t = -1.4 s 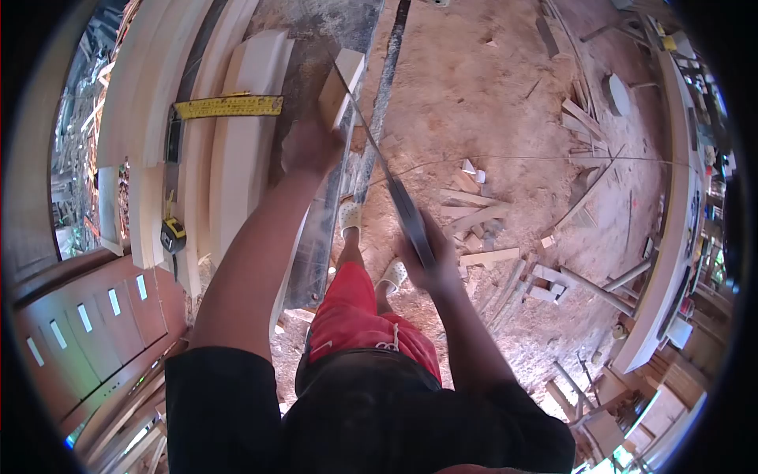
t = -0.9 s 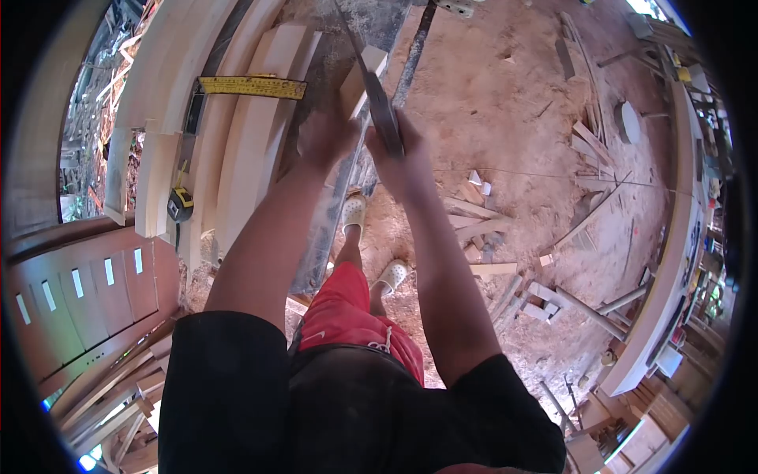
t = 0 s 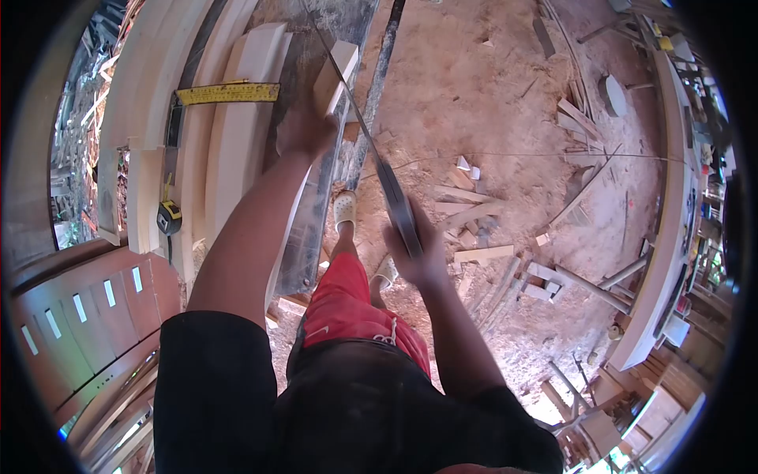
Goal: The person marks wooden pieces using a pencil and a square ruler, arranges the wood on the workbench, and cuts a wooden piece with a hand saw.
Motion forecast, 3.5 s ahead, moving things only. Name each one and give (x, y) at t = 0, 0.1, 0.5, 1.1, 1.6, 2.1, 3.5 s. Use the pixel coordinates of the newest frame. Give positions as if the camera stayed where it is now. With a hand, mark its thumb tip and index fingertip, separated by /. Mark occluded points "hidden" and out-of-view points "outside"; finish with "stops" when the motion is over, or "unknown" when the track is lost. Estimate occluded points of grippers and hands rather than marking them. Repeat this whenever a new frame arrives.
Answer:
hand saw with dark handle: (366, 134) (387, 187) (323, 35) (391, 192) (325, 43) (394, 201) (322, 54)
left hand: (328, 116)/(308, 88) (329, 118)/(308, 94) (336, 108)/(310, 79) (325, 118)/(309, 97) (334, 114)/(310, 85) (327, 119)/(310, 96) (331, 110)/(314, 69)
right hand: (390, 227)/(400, 197) (414, 297)/(425, 262) (338, 94)/(342, 80) (422, 316)/(432, 284) (340, 104)/(350, 83) (428, 323)/(437, 291) (338, 117)/(345, 94)

